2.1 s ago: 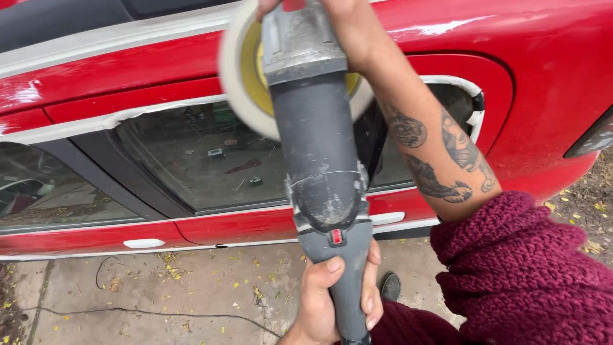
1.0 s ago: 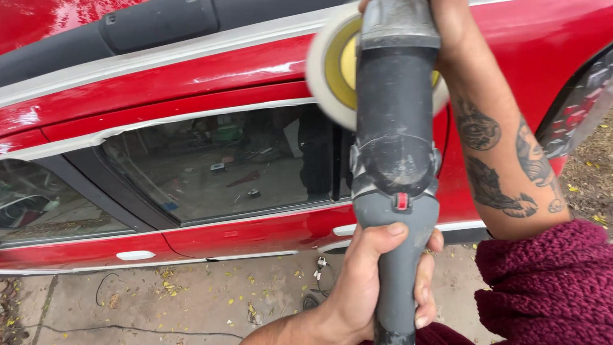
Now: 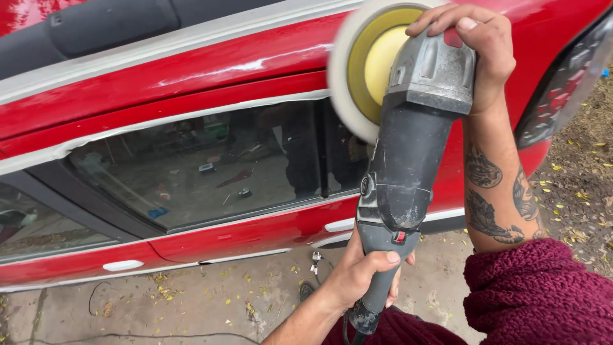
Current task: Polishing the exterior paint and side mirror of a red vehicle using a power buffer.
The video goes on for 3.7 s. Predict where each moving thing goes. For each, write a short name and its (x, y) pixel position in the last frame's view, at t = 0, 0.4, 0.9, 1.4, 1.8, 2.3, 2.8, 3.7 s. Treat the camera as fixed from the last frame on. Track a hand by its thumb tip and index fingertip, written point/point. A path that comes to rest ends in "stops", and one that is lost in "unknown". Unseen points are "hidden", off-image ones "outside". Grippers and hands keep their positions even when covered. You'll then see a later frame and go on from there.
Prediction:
gray power buffer with yellow and white pad: (419, 129) (319, 161) (226, 212) (233, 224) (296, 232) (422, 260) (367, 264) (166, 240)
left hand: (394, 256)/(403, 223) (336, 298)/(364, 289) (269, 334)/(308, 304) outside/(298, 322) outside/(320, 333) outside/(382, 317) outside/(344, 336) outside/(259, 317)
right hand: (470, 32)/(433, 40) (319, 49)/(288, 62) (160, 116)/(153, 130) (194, 142)/(183, 149) (297, 153)/(281, 153) (496, 222)/(463, 206) (420, 222)/(393, 212) (80, 175)/(79, 183)

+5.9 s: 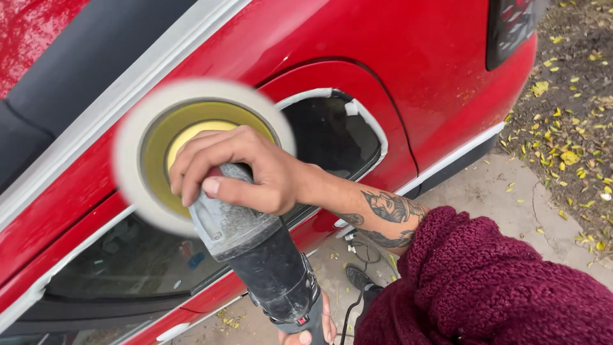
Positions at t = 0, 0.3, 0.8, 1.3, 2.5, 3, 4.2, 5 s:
gray power buffer with yellow and white pad: (251, 247) (228, 248) (274, 212) (338, 204) (271, 195) (420, 153) (326, 146) outside
left hand: outside/(326, 325) (310, 328)/(331, 299) (340, 294)/(355, 267) (356, 300)/(369, 276) (328, 271)/(334, 254) (429, 244)/(421, 231) (386, 216)/(380, 204) outside/(595, 7)
right hand: (215, 193)/(203, 204) (157, 213)/(149, 224) (228, 162)/(219, 172) (331, 132)/(319, 143) (238, 126)/(224, 141) (481, 61)/(442, 82) (317, 70)/(304, 85) outside

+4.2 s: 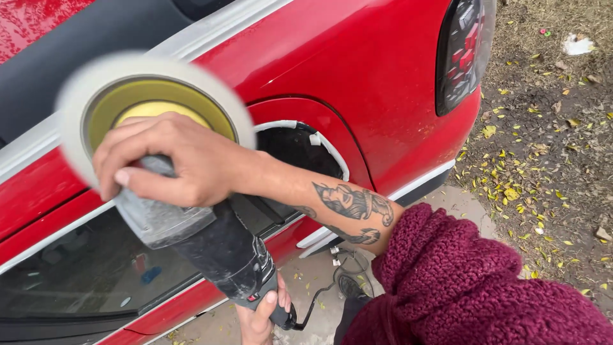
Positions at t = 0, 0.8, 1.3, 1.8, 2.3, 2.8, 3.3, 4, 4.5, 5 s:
gray power buffer with yellow and white pad: (192, 232) (483, 41) outside (392, 50) (228, 151) (366, 36) outside (232, 97) (192, 182) (317, 118)
left hand: (273, 294)/(276, 276) (501, 153)/(456, 124) (561, 144)/(455, 100) (450, 185)/(363, 152) (330, 265)/(313, 236) (440, 181)/(351, 142) (516, 87)/(413, 70) (323, 224)/(272, 189) (284, 288)/(273, 252) (364, 237)/(310, 194)
right hand: (129, 186)/(120, 196) outside outside outside (166, 69)/(154, 96) outside outside outside/(168, 27) (112, 110)/(104, 124) (303, 17)/(279, 30)

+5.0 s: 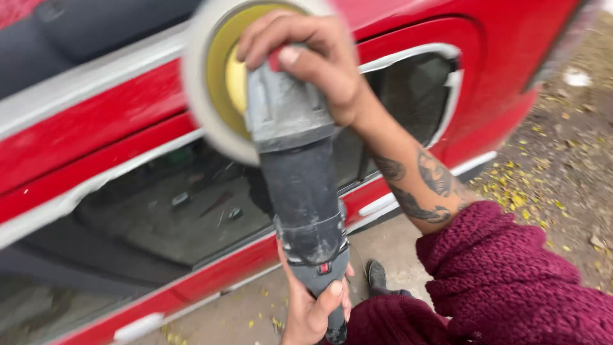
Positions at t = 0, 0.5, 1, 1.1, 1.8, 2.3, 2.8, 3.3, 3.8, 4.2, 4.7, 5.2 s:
gray power buffer with yellow and white pad: (295, 158) (463, 105) (504, 114) (481, 124) (282, 225) (431, 167) (476, 150) (449, 169) (324, 237) (371, 216) (468, 184) (503, 184)
left hand: (336, 281)/(283, 228) (456, 242)/(389, 175) (473, 238)/(410, 178) (453, 245)/(394, 185) (342, 294)/(343, 280) (431, 263)/(374, 215) (468, 255)/(403, 205) (460, 267)/(389, 226) (372, 314)/(359, 296) (401, 308)/(345, 256) (453, 306)/(389, 238) (483, 305)/(412, 237)
right hand: (287, 63)/(261, 70) (526, 12)/(481, 6) (592, 39)/(549, 32) (564, 50)/(521, 44) (264, 179)/(245, 182) (474, 103)/(438, 106) (532, 95)/(499, 93) (492, 102)/(454, 106) (335, 173)/(314, 182) (394, 157)/(361, 153) (530, 130)/(492, 118) (577, 129)/(535, 114)

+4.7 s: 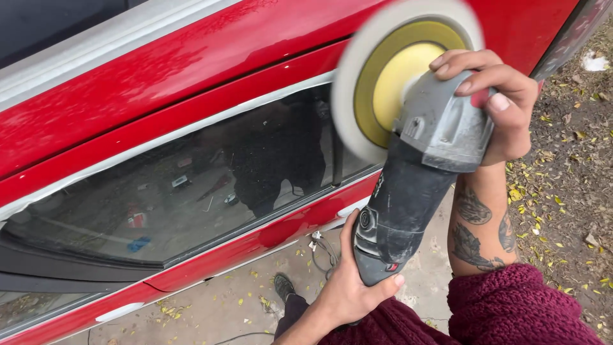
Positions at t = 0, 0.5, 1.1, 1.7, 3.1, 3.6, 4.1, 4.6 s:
gray power buffer with yellow and white pad: (429, 161) (465, 165) (389, 184) (260, 234) (314, 202) (162, 292) (235, 275) (273, 247)
left hand: (399, 279)/(351, 211) (428, 280)/(374, 211) (394, 304)/(332, 239) (317, 330)/(268, 279) (323, 316)/(280, 252) outside/(201, 315) outside/(238, 297) outside/(249, 275)
right hand: (495, 107)/(461, 91) (545, 111)/(508, 92) (428, 119)/(388, 104) (245, 170)/(215, 172) (321, 147)/(296, 138) (77, 269)/(55, 266) (192, 249)/(172, 243) (254, 213)/(242, 199)

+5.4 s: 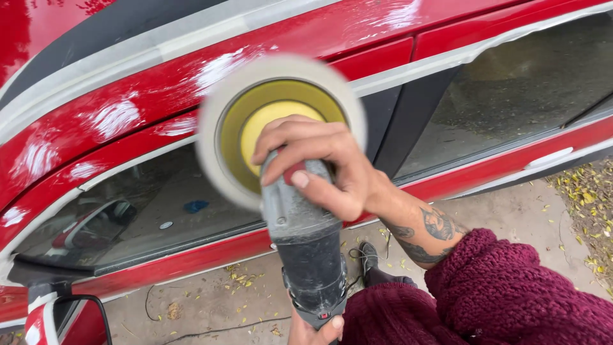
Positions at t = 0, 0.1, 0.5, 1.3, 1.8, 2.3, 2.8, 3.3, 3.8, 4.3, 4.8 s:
gray power buffer with yellow and white pad: (305, 235) (333, 226) (439, 192) (257, 251) (442, 187) (365, 223) (288, 255) (476, 204) (370, 258) (252, 295) (334, 273)
left hand: (349, 315)/(313, 253) (354, 312)/(317, 251) (417, 313)/(367, 234) (330, 339)/(327, 306) (429, 300)/(369, 231) (389, 307)/(332, 261) (339, 316)/(288, 282) (454, 304)/(392, 243) (387, 327)/(334, 276) (313, 339)/(270, 305) (354, 333)/(305, 286)
right hand: (299, 182)/(273, 180) (337, 166)/(312, 161) (491, 128)/(459, 116) (213, 203)/(200, 208) (490, 125)/(446, 118) (383, 169)/(351, 163) (274, 215)/(250, 219) (540, 151)/(500, 136) (382, 223)/(355, 211) (215, 271)/(190, 276) (329, 244)/(305, 234)

